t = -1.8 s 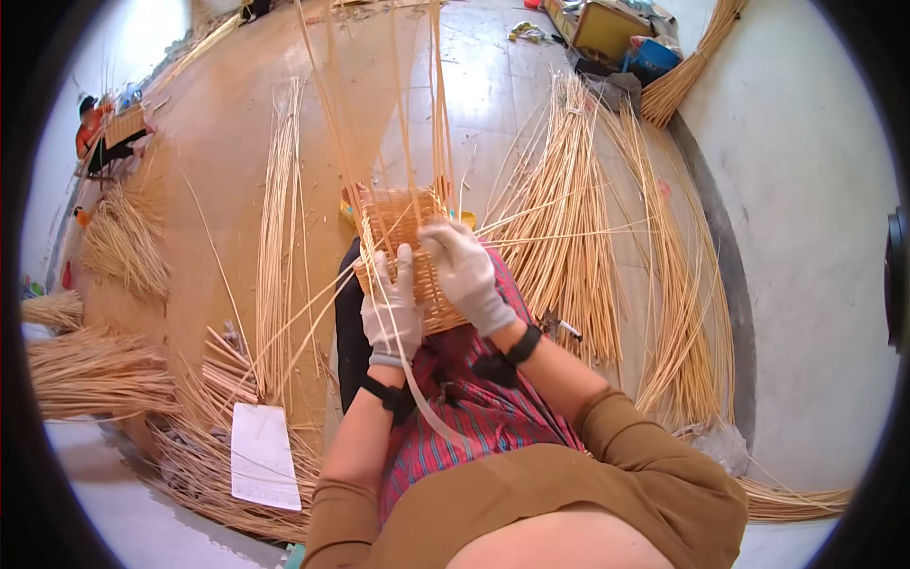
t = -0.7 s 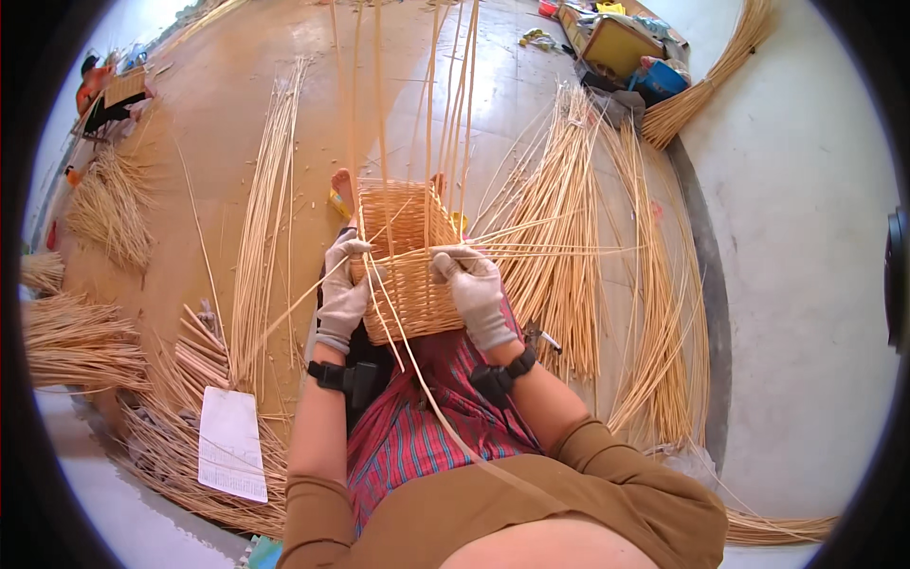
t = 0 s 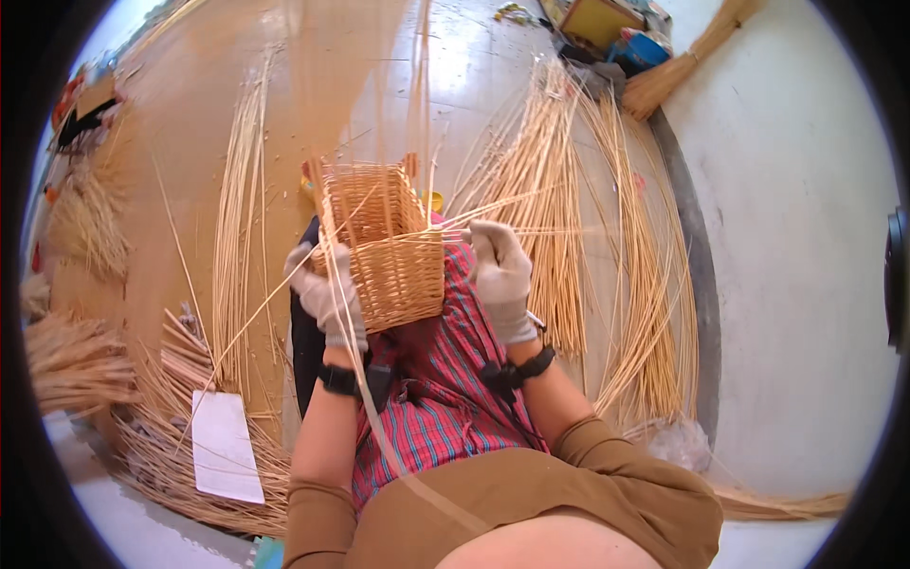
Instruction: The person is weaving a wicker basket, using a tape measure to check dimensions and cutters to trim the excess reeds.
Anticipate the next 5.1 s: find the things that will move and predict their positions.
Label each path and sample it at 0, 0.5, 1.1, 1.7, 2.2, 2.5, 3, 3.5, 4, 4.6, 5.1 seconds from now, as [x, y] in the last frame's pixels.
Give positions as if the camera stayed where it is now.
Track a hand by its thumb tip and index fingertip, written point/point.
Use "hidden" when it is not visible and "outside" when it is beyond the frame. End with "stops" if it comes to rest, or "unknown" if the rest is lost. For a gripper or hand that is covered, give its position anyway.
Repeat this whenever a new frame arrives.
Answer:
left hand: [334, 249]/[312, 248] [403, 268]/[407, 229] [311, 254]/[311, 256] [314, 271]/[317, 273] [381, 280]/[371, 237] [373, 280]/[358, 251] [341, 262]/[320, 240] [337, 263]/[320, 243] [331, 246]/[324, 243] [327, 245]/[322, 248] [392, 268]/[377, 241]
right hand: [469, 245]/[470, 229] [452, 180]/[466, 147] [320, 199]/[306, 199] [406, 235]/[392, 244] [404, 204]/[392, 165] [463, 255]/[442, 232] [290, 333]/[276, 322] [348, 329]/[336, 325] [369, 210]/[367, 180] [340, 186]/[367, 127] [453, 225]/[453, 220]

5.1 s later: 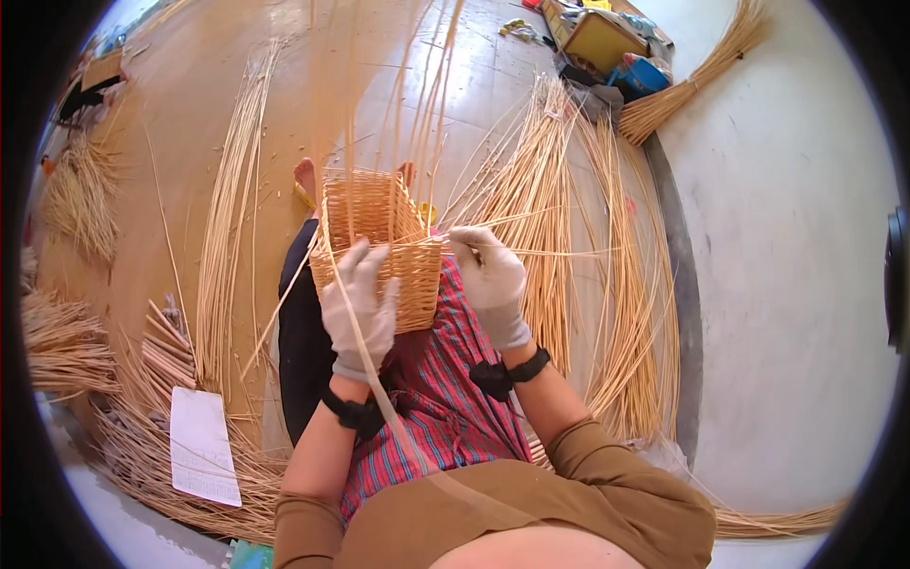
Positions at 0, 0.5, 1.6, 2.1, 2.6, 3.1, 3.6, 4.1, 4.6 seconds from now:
left hand: [393, 279]/[381, 252] [405, 282]/[409, 250] [330, 262]/[317, 243] [356, 257]/[324, 260] [364, 253]/[329, 254] [315, 264]/[321, 241] [343, 272]/[323, 242] [340, 258]/[325, 240] [336, 254]/[331, 245]
right hand: [457, 242]/[458, 236] [484, 241]/[502, 213] [318, 316]/[306, 286] [417, 240]/[413, 228] [440, 267]/[438, 235] [296, 318]/[282, 299] [334, 321]/[316, 296] [390, 247]/[382, 246] [414, 215]/[413, 184]

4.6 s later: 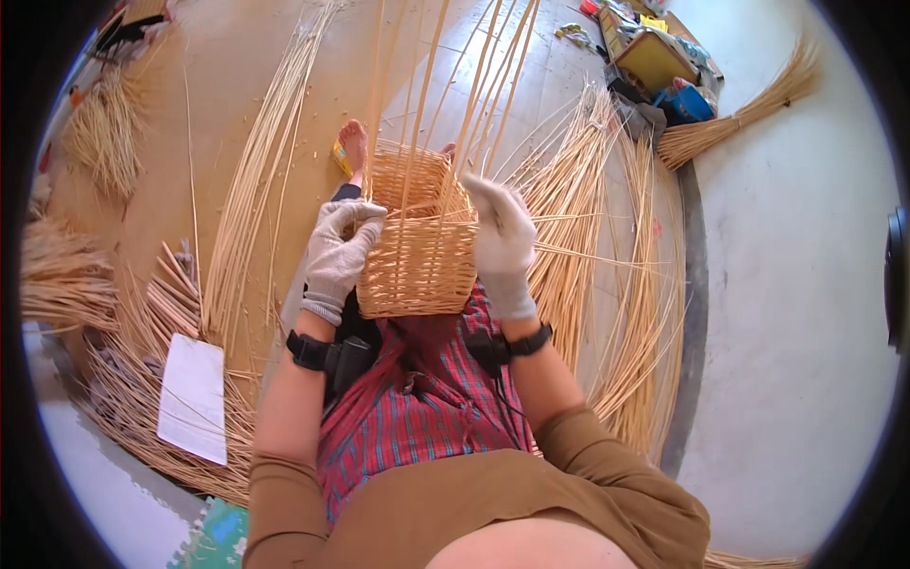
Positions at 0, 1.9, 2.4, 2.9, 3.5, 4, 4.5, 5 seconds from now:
rectangular wicker basket: [417, 236] [394, 221] [435, 218] [440, 224] [438, 216] [416, 221] [413, 224] [406, 234]
blue and white tape measure: hidden hidden [502, 365] [504, 364] [425, 315] [435, 336] [437, 338] [432, 344]
red-handled cutters: [522, 331] [522, 331] [522, 331] [522, 331] [503, 335] [506, 338] [525, 338] [563, 332]
left hand: [377, 225]/[373, 215] [333, 189]/[319, 152] [398, 195]/[385, 150] [525, 383]/[545, 307] [395, 262]/[408, 277] [420, 293]/[427, 297] [423, 291]/[431, 293] [428, 304]/[432, 308]
right hand: [468, 199]/[473, 168] [506, 357]/[512, 357] [504, 355]/[505, 349] [510, 351]/[502, 331] [516, 359]/[526, 349] [519, 353]/[527, 350] [551, 341]/[530, 352] [583, 323]/[560, 331]

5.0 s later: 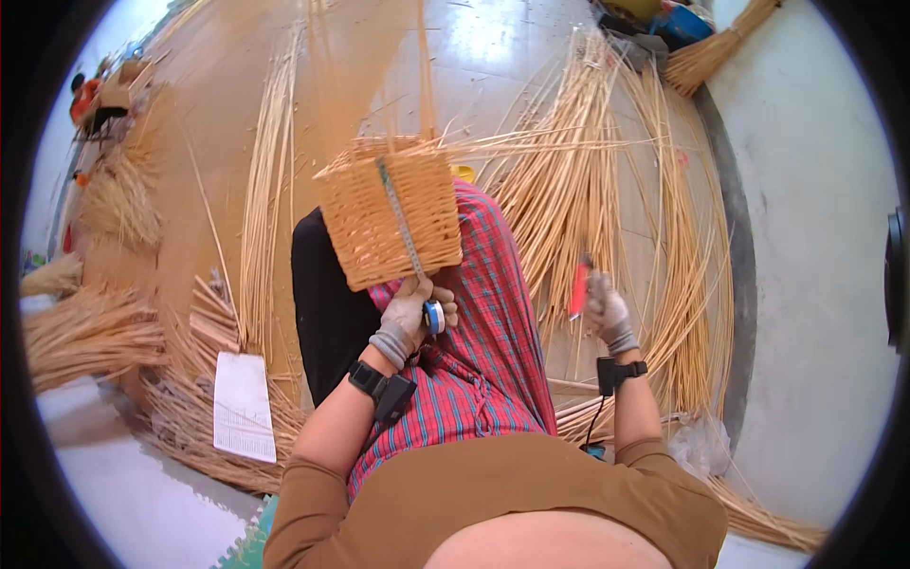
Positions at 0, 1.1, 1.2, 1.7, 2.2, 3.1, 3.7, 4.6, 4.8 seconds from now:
rectangular wicker basket: [390, 213] [395, 206] [392, 206] [394, 207] [397, 210] [394, 197] [393, 195] [385, 212] [385, 212]
blue and white tape measure: [434, 316] hidden hidden hidden hidden hidden hidden [423, 344] [431, 319]
red-handled cutters: [582, 284] [408, 156] [396, 156] [439, 131] [427, 145] [463, 136] [506, 169] [559, 269] [559, 269]
left hand: [427, 277]/[434, 280] [342, 209]/[330, 190] [339, 211]/[329, 192] [339, 210]/[333, 192] [337, 213]/[332, 194] [411, 176]/[410, 170] [413, 215]/[424, 180] [408, 291]/[417, 284] [419, 316]/[412, 309]
right hand: [604, 271]/[581, 284] [442, 183]/[432, 145] [432, 183]/[426, 152] [483, 135]/[455, 118] [461, 128]/[440, 123] [491, 116]/[463, 114] [537, 187]/[525, 156] [403, 367]/[389, 322] [411, 347]/[408, 281]

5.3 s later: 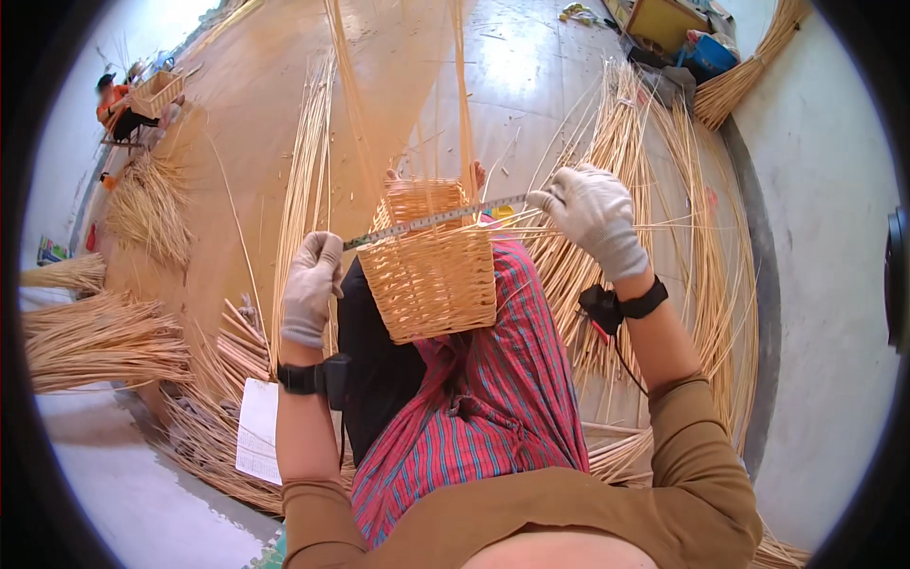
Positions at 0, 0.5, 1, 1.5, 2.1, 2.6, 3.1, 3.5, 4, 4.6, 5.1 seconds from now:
rectangular wicker basket: [428, 263] [428, 263] [428, 263] [414, 261] [451, 267] [451, 266] [445, 267] [448, 274] [454, 269] [434, 258] [426, 262]
blue and white tape measure: [549, 196] [545, 217] [551, 319] [549, 413] stops
left hand: [341, 238]/[344, 249] [355, 240]/[350, 254] [329, 311]/[321, 283] [461, 270]/[429, 242] [384, 296]/[372, 272] [391, 297]/[372, 273] [397, 281]/[372, 283] [397, 281]/[373, 281] [400, 292]/[376, 287] [351, 297]/[336, 298] [460, 290]/[459, 239]
right hand: [531, 198]/[564, 196] [533, 221]/[559, 214] [519, 357]/[532, 349] [541, 353]/[538, 331] [523, 280]/[547, 250] [422, 339]/[422, 331] [486, 235]/[492, 225] [434, 193]/[428, 162] [440, 292]/[432, 272] [431, 292]/[430, 263] [481, 173]/[485, 127]

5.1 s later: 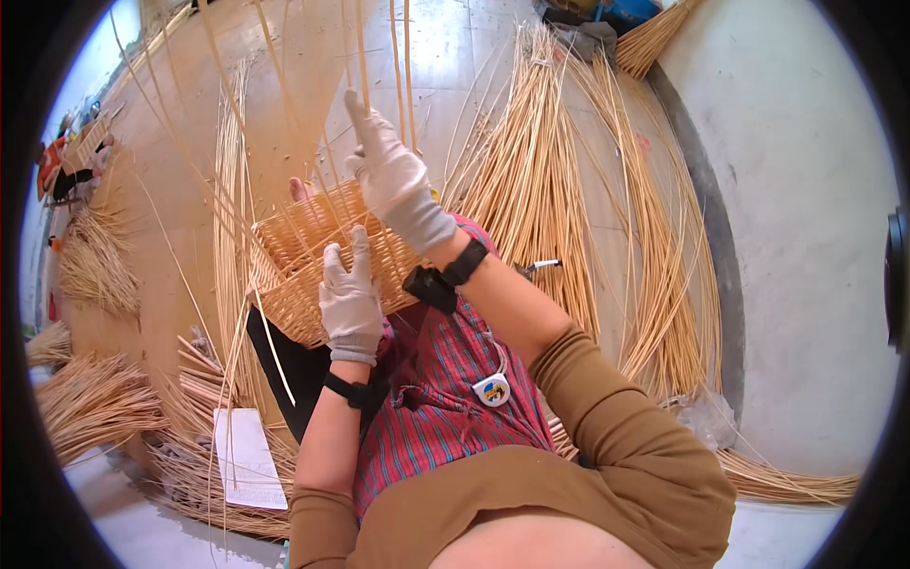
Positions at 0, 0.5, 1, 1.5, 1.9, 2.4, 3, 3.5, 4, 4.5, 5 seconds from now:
rectangular wicker basket: [337, 260] [346, 251] [361, 251] [338, 259] [350, 256] [345, 257] [356, 258] [348, 250] [349, 252] [343, 250] [351, 251]
left hand: [373, 282]/[358, 231] [412, 224]/[407, 211] [399, 255]/[403, 243] [414, 255]/[413, 232] [326, 307]/[323, 300] [284, 298]/[262, 285] [289, 277]/[282, 271] [346, 290]/[337, 243] [404, 264]/[410, 215] [334, 308]/[317, 280] [326, 302]/[304, 256]
right hand: [360, 161]/[355, 114] [436, 220]/[432, 208] [419, 219]/[413, 223] [425, 269]/[430, 229] [452, 252]/[458, 222] [297, 361]/[276, 353] [283, 209]/[272, 179] [351, 177]/[348, 154] [448, 199]/[454, 189] [358, 239]/[360, 208] [294, 198]/[284, 157]

